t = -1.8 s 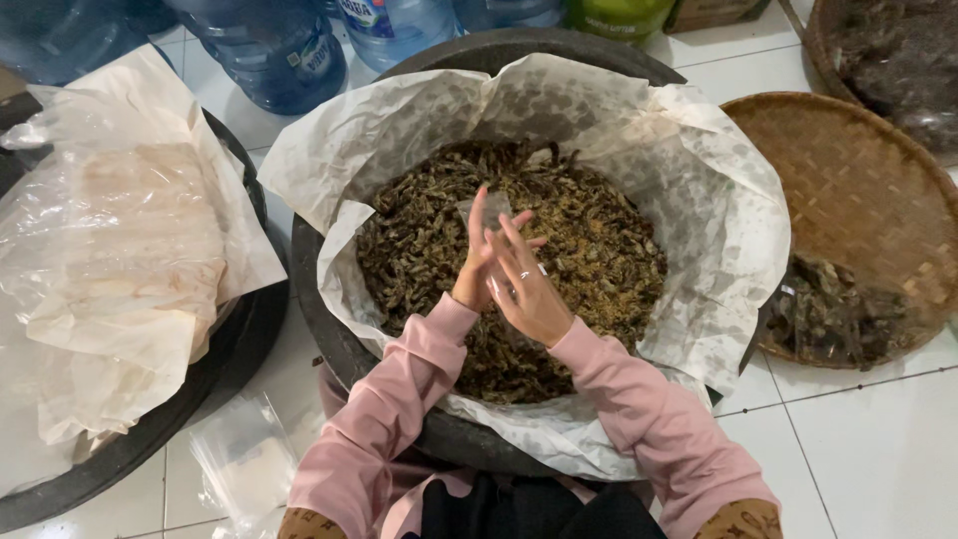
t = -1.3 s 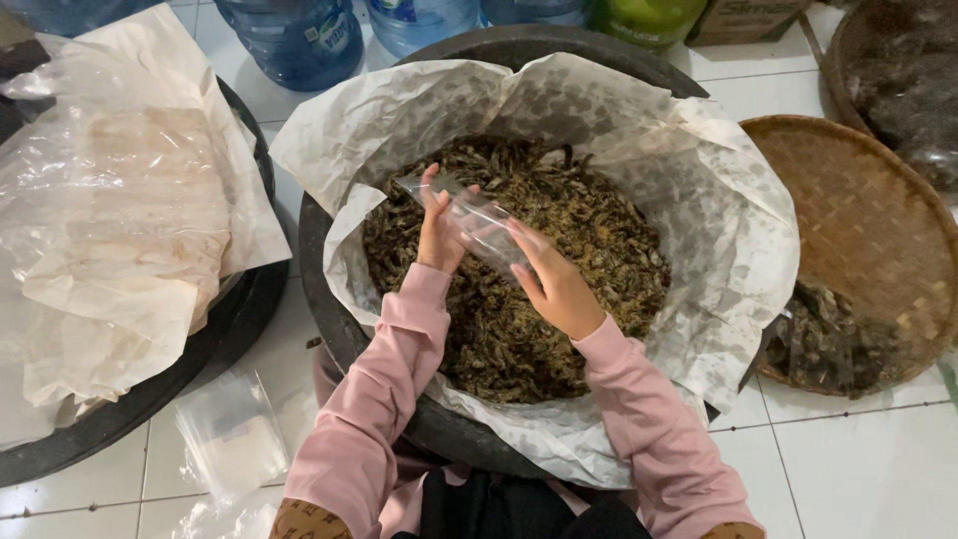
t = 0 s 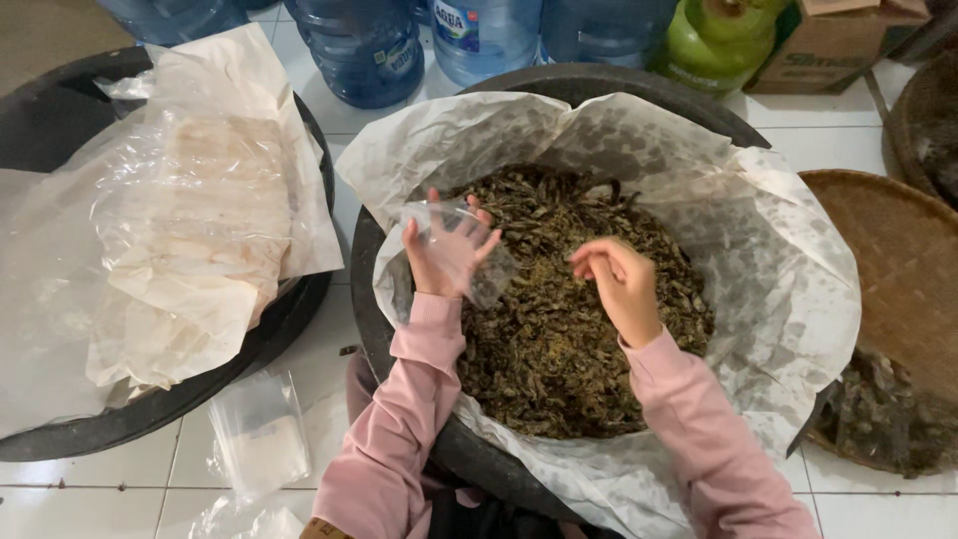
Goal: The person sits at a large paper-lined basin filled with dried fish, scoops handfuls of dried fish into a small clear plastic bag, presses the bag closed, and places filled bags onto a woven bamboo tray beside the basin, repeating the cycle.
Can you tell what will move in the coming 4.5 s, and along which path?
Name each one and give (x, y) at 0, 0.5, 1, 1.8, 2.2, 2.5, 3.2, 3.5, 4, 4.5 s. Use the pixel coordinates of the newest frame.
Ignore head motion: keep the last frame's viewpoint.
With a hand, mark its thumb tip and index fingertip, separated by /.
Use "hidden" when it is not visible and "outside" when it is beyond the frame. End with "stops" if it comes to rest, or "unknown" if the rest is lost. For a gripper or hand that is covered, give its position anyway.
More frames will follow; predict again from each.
small clear plastic bag: (461, 252) (445, 247) (468, 239) (521, 252) (471, 231) (445, 227) (447, 223) (453, 224) (461, 221) (452, 214)
piece of dried fish: hidden hidden (552, 203) (532, 263) hidden hidden hidden hidden hidden hidden
piece of dried fish: hidden hidden hidden hidden hidden hidden hidden (547, 151) (475, 227) hidden
left hand: (411, 222)/(436, 189) (395, 220)/(426, 186) (422, 213)/(443, 188) (507, 236)/(512, 214) (420, 207)/(440, 189) (392, 204)/(416, 183) (399, 199)/(421, 181) stops
right hand: (587, 255)/(574, 254) (471, 212)/(464, 209) (573, 222)/(576, 212) (550, 292)/(544, 272) (591, 235)/(575, 220) (556, 202)/(546, 194) (513, 187)/(508, 177) (535, 160)/(552, 134) (493, 246)/(489, 231) (478, 234)/(458, 217)

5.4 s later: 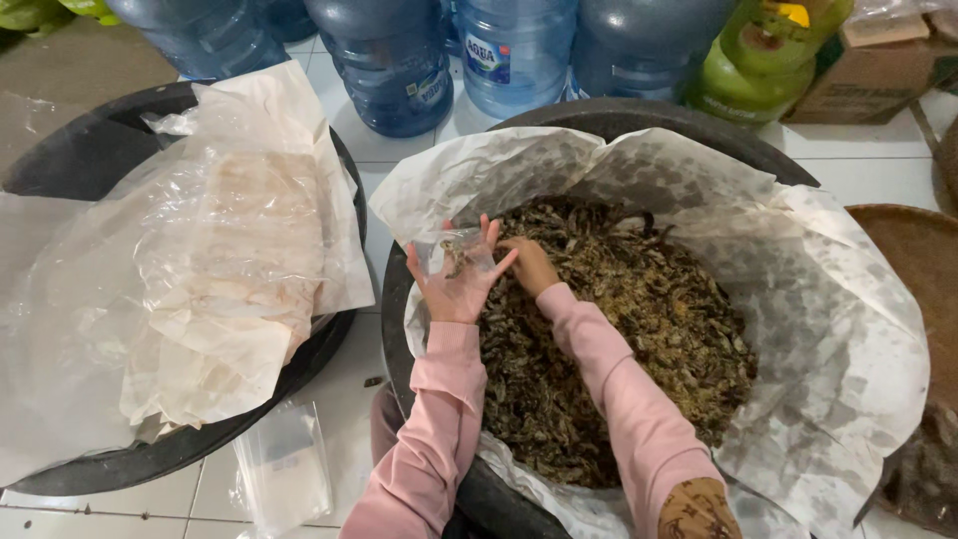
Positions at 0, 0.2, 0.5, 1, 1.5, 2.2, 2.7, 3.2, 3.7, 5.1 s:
small clear plastic bag: (455, 260) (455, 259) (452, 259) (460, 262) (487, 268) (484, 283) (487, 284) (479, 274) stops
piece of dried fish: hidden hidden hidden (564, 229) (503, 282) hidden hidden hidden hidden hidden
left hand: (409, 245)/(447, 218) (405, 245)/(445, 220) (405, 245)/(444, 221) (411, 244)/(439, 219) (429, 248)/(436, 216) (421, 256)/(454, 210) (435, 250)/(476, 227) (427, 243)/(466, 220) (430, 239)/(469, 218) (420, 243)/(459, 226)
right hand: (502, 254)/(489, 239) (488, 250)/(478, 239) (501, 266)/(490, 258) (604, 249)/(609, 232) (536, 310)/(543, 292) (497, 315)/(482, 282) (576, 346)/(532, 321) (572, 227)/(565, 218) (563, 220)/(557, 202) (546, 263)/(552, 257)

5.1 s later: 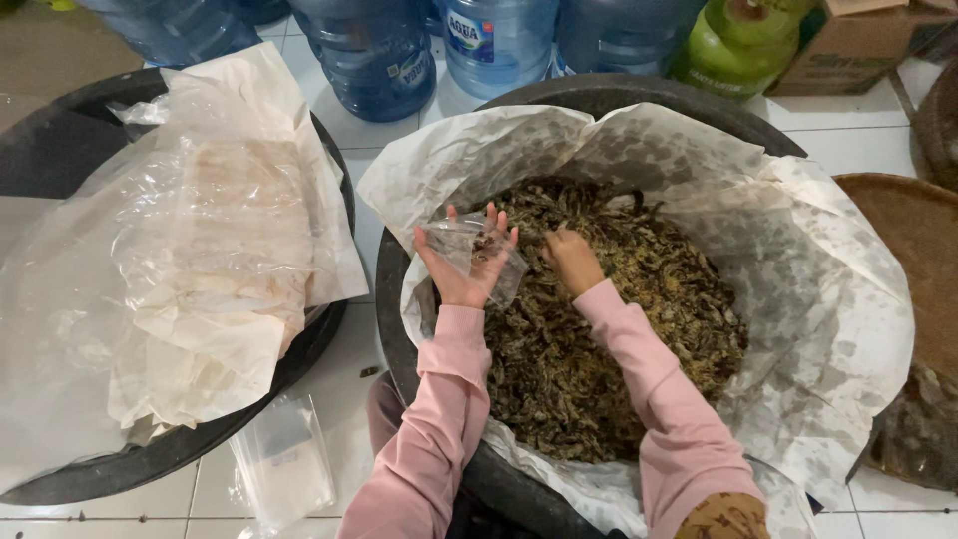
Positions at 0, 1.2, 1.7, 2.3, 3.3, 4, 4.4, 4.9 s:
small clear plastic bag: (474, 255) (463, 250) (455, 259) (455, 256) (454, 255) (475, 254) stops
piece of dried fish: hidden hidden hidden hidden (542, 255) (480, 260) hidden hidden
left hand: (414, 227)/(452, 208) (418, 236)/(453, 199) (385, 238)/(423, 200) (384, 235)/(421, 196) (389, 234)/(422, 202) (423, 232)/(451, 191) (419, 237)/(448, 191) (420, 230)/(457, 194)
right hand: (541, 244)/(546, 237) (468, 280)/(448, 246) (561, 308)/(528, 306) (487, 316)/(468, 284) (550, 258)/(557, 240) (504, 274)/(496, 257) (490, 294)/(480, 273) (499, 287)/(485, 263)

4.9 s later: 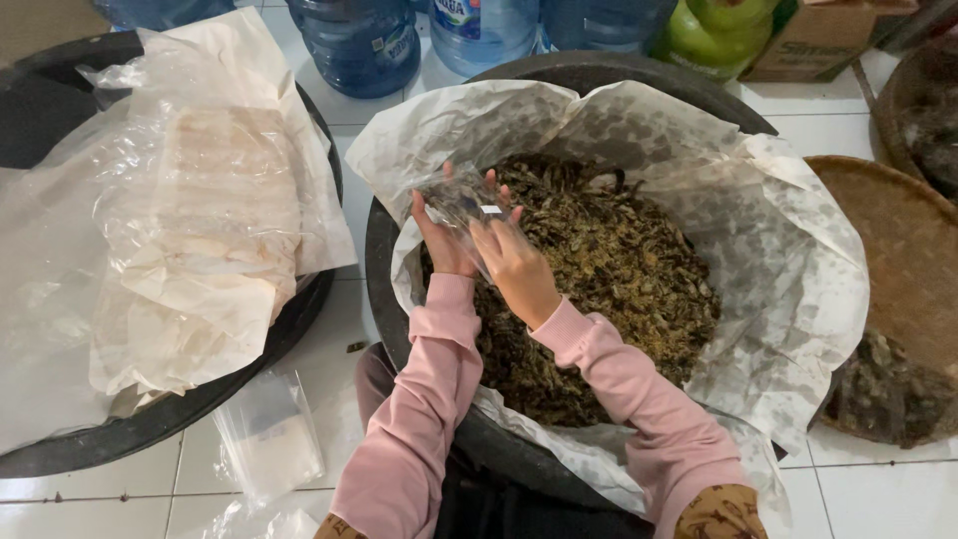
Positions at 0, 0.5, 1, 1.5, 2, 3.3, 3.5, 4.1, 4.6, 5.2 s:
small clear plastic bag: (470, 214) (470, 223) (462, 223) (447, 220) (447, 218) (444, 210) (445, 215) (447, 215) (437, 208) (448, 213)
piece of dried fish: hidden hidden hidden hidden hidden hidden (508, 179) (534, 223) (455, 221) hidden
left hand: (414, 194)/(449, 159) (407, 197)/(440, 171) (393, 195)/(431, 167) (382, 196)/(417, 172) (381, 196)/(417, 173) (379, 194)/(416, 171) (382, 194)/(417, 172) (381, 198)/(415, 173) (384, 204)/(407, 158) (400, 202)/(408, 160)
right hand: (492, 250)/(478, 225) (536, 255)/(511, 250) (548, 236)/(544, 229) (462, 247)/(456, 222) (474, 260)/(468, 236) (473, 186)/(475, 177) (506, 175)/(509, 162) (568, 224)/(576, 207) (481, 239)/(484, 229) (469, 242)/(470, 227)

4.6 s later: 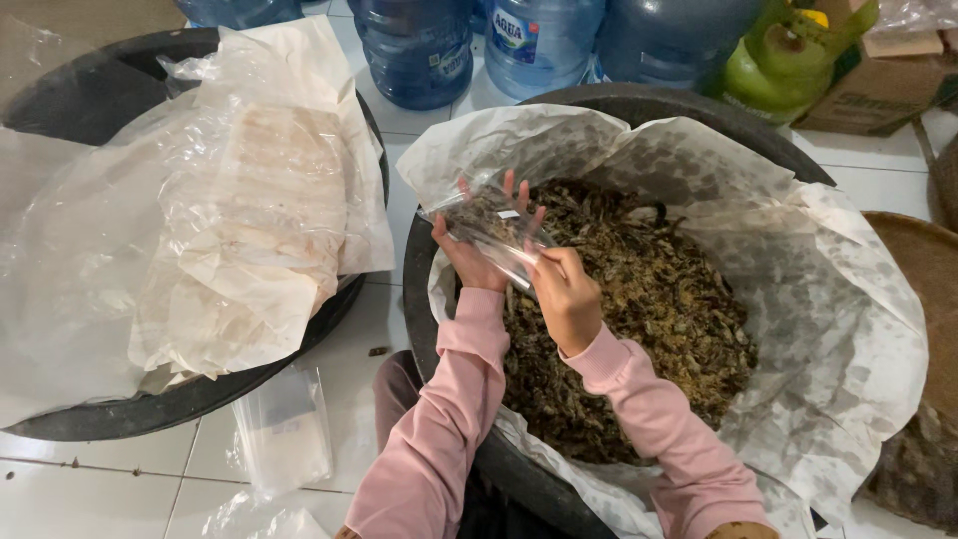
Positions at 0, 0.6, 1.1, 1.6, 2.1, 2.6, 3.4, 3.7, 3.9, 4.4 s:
small clear plastic bag: (488, 225) (497, 230) (501, 222) (512, 222) (513, 233) (510, 230) (518, 234) (524, 233) (524, 231) (534, 226)
piece of dried fish: hidden hidden hidden hidden hidden hidden (563, 324) (592, 333) (607, 301) (548, 242)
left hand: (436, 215)/(462, 173) (450, 214)/(462, 174) (455, 214)/(471, 175) (476, 209)/(494, 177) (470, 204)/(500, 184) (467, 202)/(494, 182) (472, 202)/(504, 182) (478, 206)/(507, 188) (478, 208)/(507, 190) (486, 212)/(510, 191)
right hand: (530, 260)/(535, 251) (514, 262)/(518, 246) (512, 254)/(519, 249) (511, 266)/(508, 250) (600, 273)/(588, 261) (525, 353)/(505, 319) (572, 342)/(571, 319) (608, 343)/(611, 320) (620, 317)/(635, 298) (566, 253)/(584, 235)

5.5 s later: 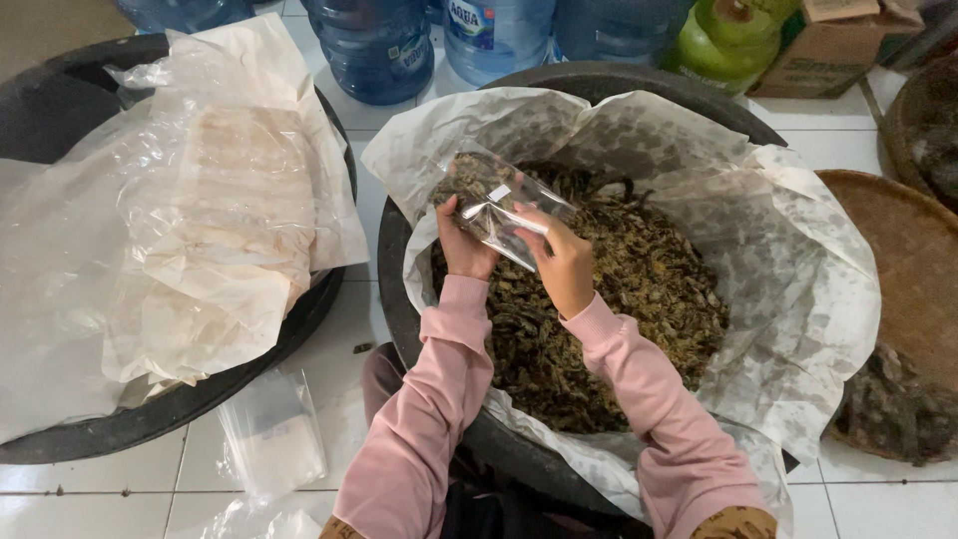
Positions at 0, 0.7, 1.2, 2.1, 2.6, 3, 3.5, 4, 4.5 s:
left hand: (454, 198)/(481, 163) (442, 192)/(459, 157) (453, 194)/(481, 172) (471, 200)/(501, 169) (476, 198)/(513, 172) (477, 197)/(515, 173) (437, 187)/(475, 163) (438, 184)/(475, 163) (453, 191)/(491, 170)
right hand: (516, 229)/(521, 208) (535, 243)/(535, 215) (528, 217)/(518, 188) (528, 215)/(524, 193) (550, 237)/(534, 197) (551, 251)/(536, 208) (524, 292)/(515, 285) (492, 278)/(478, 258) (524, 308)/(519, 292)

